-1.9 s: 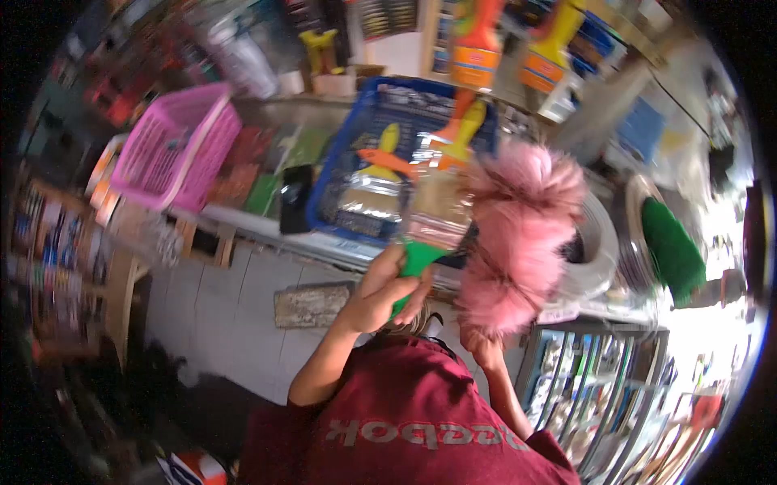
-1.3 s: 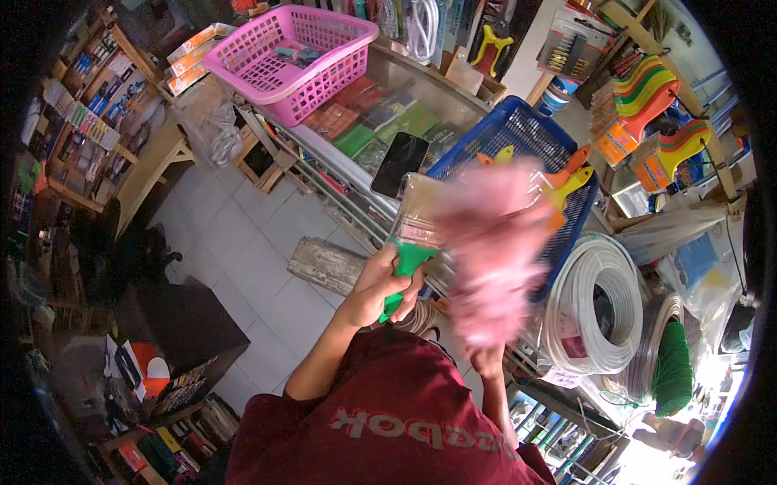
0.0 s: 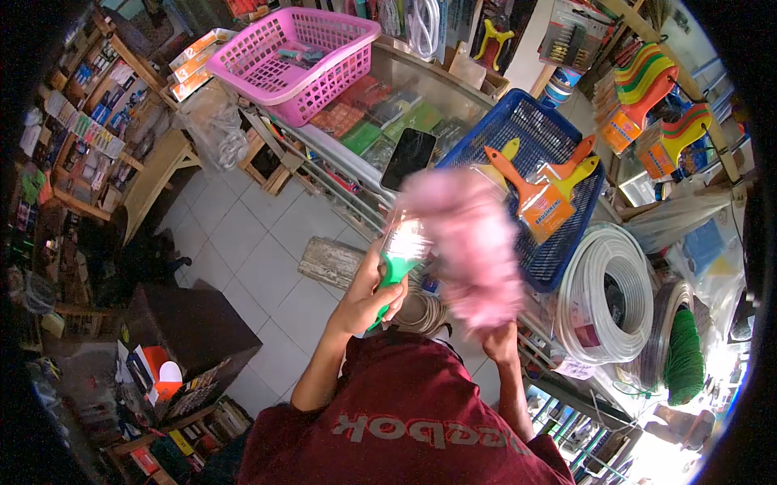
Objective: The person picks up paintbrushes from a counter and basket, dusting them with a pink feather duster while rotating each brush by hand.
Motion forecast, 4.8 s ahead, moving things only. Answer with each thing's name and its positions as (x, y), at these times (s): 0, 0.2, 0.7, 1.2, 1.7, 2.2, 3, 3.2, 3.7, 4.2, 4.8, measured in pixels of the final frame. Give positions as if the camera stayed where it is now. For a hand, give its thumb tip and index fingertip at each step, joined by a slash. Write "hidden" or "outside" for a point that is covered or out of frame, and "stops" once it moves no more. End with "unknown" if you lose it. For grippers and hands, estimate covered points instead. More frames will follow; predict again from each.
green-handled paintbrush: (399, 256) (386, 256) (389, 247) (383, 255) (388, 260) (393, 256) (369, 241) (358, 235) (329, 202) (330, 190) (352, 215)
pink feather duster: (474, 249) (461, 252) (393, 312) (481, 233) (472, 218) (457, 217) (415, 222) (444, 227) (455, 187) (426, 211) (474, 188)
left hand: (396, 283)/(392, 232) (386, 280)/(382, 242) (394, 274)/(384, 234) (384, 273)/(377, 238) (390, 277)/(384, 237) (395, 278)/(386, 241) (386, 266)/(373, 233) (368, 258)/(371, 240) (321, 220)/(338, 196) (316, 211)/(341, 195) (334, 239)/(362, 211)
right hand: (480, 325)/(482, 303) (482, 326)/(489, 301) (477, 332)/(477, 318) (483, 327)/(487, 298) (484, 318)/(484, 304) (482, 308)/(481, 303) (467, 301)/(467, 297) (460, 301)/(457, 297) (432, 274)/(432, 278) (430, 283)/(444, 264) (454, 283)/(456, 268)

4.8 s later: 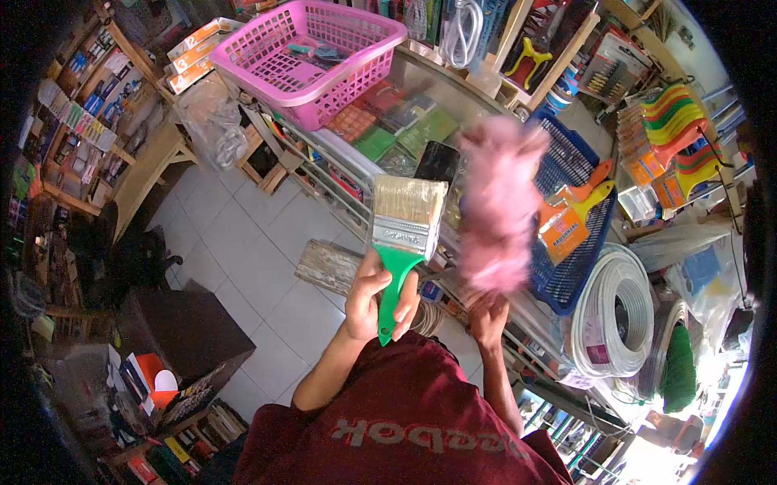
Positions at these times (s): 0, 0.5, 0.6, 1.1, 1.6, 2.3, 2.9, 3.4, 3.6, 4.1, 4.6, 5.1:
green-handled paintbrush: (402, 249) (434, 290) (433, 293) (452, 294) (455, 299) (447, 291) (440, 295) (438, 294) (437, 292) (435, 297) (424, 308) (406, 307)
pink feather duster: (498, 209) (475, 251) (480, 234) (481, 252) (485, 264) (467, 256) (477, 247) (472, 261) (496, 266) (461, 265) (451, 269) (443, 275)
left hand: (383, 275)/(411, 244) (431, 313)/(445, 280) (445, 313)/(446, 280) (469, 314)/(465, 285) (472, 317)/(468, 288) (463, 310)/(458, 284) (457, 313)/(450, 284) (456, 312)/(449, 289) (453, 311)/(447, 292) (429, 307)/(445, 321) (406, 309)/(433, 339) (383, 308)/(417, 329)
right hand: (474, 302)/(476, 287) (483, 320)/(483, 310) (479, 323)/(475, 316) (472, 341)/(470, 329) (476, 345)/(477, 330) (478, 338)/(481, 334) (482, 343)/(478, 340) (476, 349)/(475, 342) (475, 353)/(476, 340) (473, 354)/(475, 354) (472, 361)/(466, 354) (462, 369)/(457, 361)

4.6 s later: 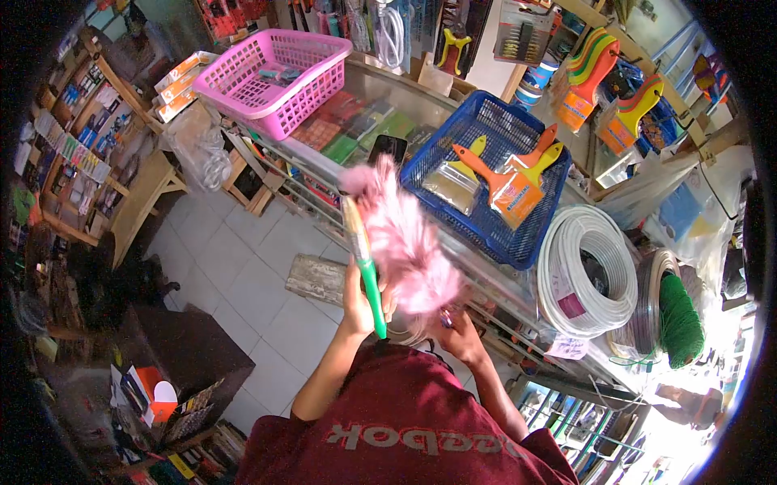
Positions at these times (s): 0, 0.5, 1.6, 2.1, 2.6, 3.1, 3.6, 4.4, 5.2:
green-handled paintbrush: (363, 257) (349, 259) (329, 234) (335, 229) (338, 218) (349, 225) (345, 221) (346, 224) (351, 217)
pink feather duster: (404, 240) (395, 243) (412, 231) (415, 213) (384, 263) (376, 293) (387, 293) (422, 236) (399, 287)
left hand: (345, 257)/(378, 289) (326, 259)/(364, 284) (318, 244)/(348, 237) (320, 236)/(342, 223) (304, 229)/(335, 217) (303, 217)/(351, 214) (302, 220)/(345, 210) (323, 222)/(351, 207) (331, 222)/(353, 208)
right hand: (438, 328)/(432, 322) (426, 333)/(421, 327) (437, 312)/(442, 319) (458, 294)/(458, 290) (461, 295)/(461, 291) (468, 300)/(469, 294) (468, 310)/(465, 303) stops

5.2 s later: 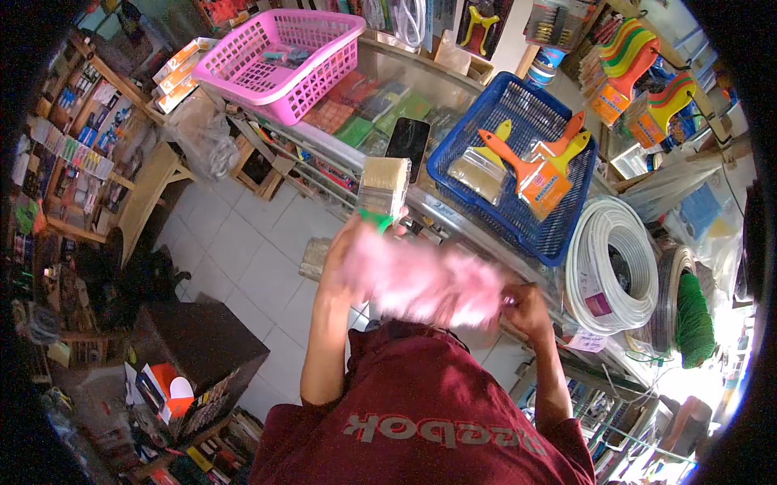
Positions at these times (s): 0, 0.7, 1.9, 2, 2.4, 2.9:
green-handled paintbrush: (378, 213) (381, 220) (376, 238) (386, 230) (382, 233) (370, 234)
pink feather duster: (425, 281) (446, 241) (453, 232) (422, 305) (426, 305) (428, 298)
left hand: (357, 221)/(379, 203) (364, 226)/(374, 214) (353, 220)/(402, 225) (360, 219)/(406, 223) (363, 221)/(403, 209) (348, 216)/(395, 210)

